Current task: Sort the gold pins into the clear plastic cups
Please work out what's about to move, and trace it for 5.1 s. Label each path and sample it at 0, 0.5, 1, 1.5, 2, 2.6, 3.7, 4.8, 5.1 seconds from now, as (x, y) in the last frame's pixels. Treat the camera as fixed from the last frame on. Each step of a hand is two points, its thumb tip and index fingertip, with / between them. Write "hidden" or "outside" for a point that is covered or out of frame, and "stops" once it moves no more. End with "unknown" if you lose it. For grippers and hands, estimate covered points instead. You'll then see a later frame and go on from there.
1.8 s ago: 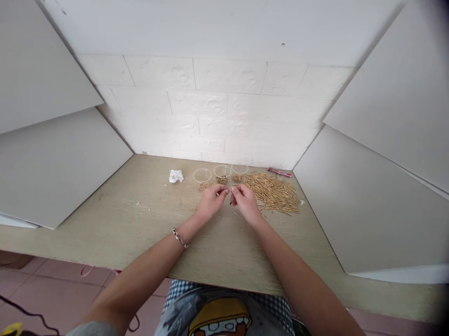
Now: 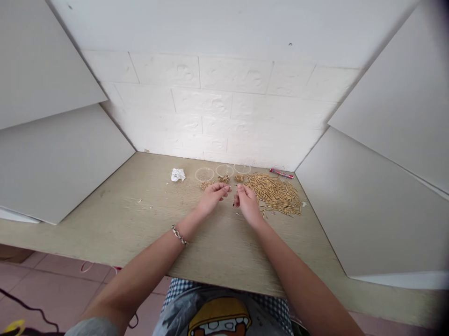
right hand: (238, 185)/(236, 195) (231, 191)/(235, 194) (233, 191)/(233, 193) (237, 190)/(236, 196) (236, 191)/(236, 195) (237, 186)/(236, 197) stops

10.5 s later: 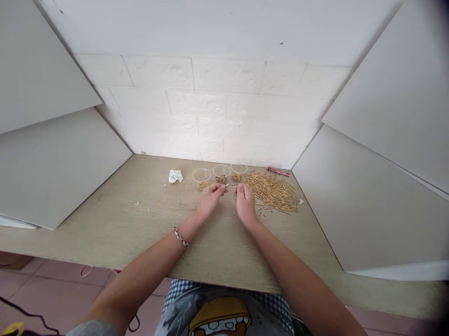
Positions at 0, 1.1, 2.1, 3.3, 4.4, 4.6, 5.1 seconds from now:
left hand: (226, 187)/(227, 191) (226, 186)/(231, 188) (230, 195)/(230, 193) (232, 197)/(233, 196) (221, 190)/(227, 187) stops
right hand: (239, 185)/(234, 194) (229, 189)/(227, 189) (231, 187)/(229, 190) (231, 187)/(227, 195) (226, 193)/(229, 198) (228, 192)/(230, 198) (232, 185)/(234, 198)

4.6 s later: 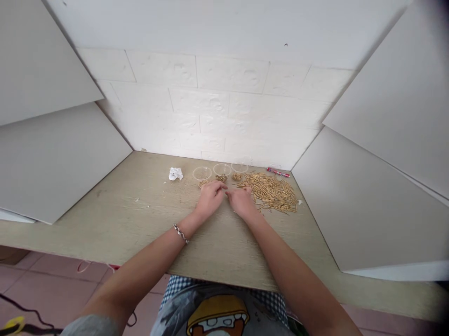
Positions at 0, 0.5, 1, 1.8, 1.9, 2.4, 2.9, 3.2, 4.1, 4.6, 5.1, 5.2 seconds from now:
left hand: (219, 191)/(227, 191) (219, 192)/(227, 188) (230, 194)/(232, 194) (231, 192)/(233, 188) (228, 188)/(231, 185) (225, 187)/(231, 185) (223, 190)/(231, 183) (232, 192)/(234, 191) (231, 192)/(233, 191) (224, 188)/(226, 178) (222, 189)/(228, 180) (220, 189)/(228, 179)
right hand: (227, 191)/(229, 197) (232, 184)/(233, 197) (233, 184)/(233, 197) (235, 184)/(235, 194) (234, 186)/(234, 194) (233, 188)/(233, 193) (237, 180)/(239, 192) (239, 181)/(242, 193) (236, 183)/(238, 194) (233, 188)/(235, 196) (236, 191)/(235, 197) (237, 194)/(236, 200)

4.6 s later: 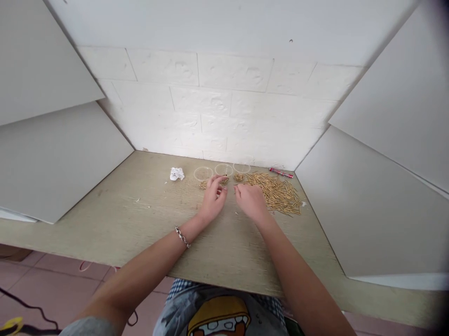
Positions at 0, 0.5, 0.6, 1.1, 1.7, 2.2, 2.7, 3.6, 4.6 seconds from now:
left hand: (225, 189)/(228, 179) (223, 190)/(230, 181) (222, 190)/(229, 180) (233, 192)/(237, 188) (231, 188)/(233, 189) (231, 190)/(229, 189) (233, 199)/(232, 197) (231, 195)/(230, 192) (233, 194)/(234, 196)
right hand: (235, 189)/(237, 196) (237, 192)/(236, 198) (238, 195)/(237, 201) (233, 186)/(235, 196) (253, 170)/(248, 162) (239, 175)/(239, 170) (234, 172)/(236, 169) (241, 170)/(242, 168) (237, 193)/(233, 193)

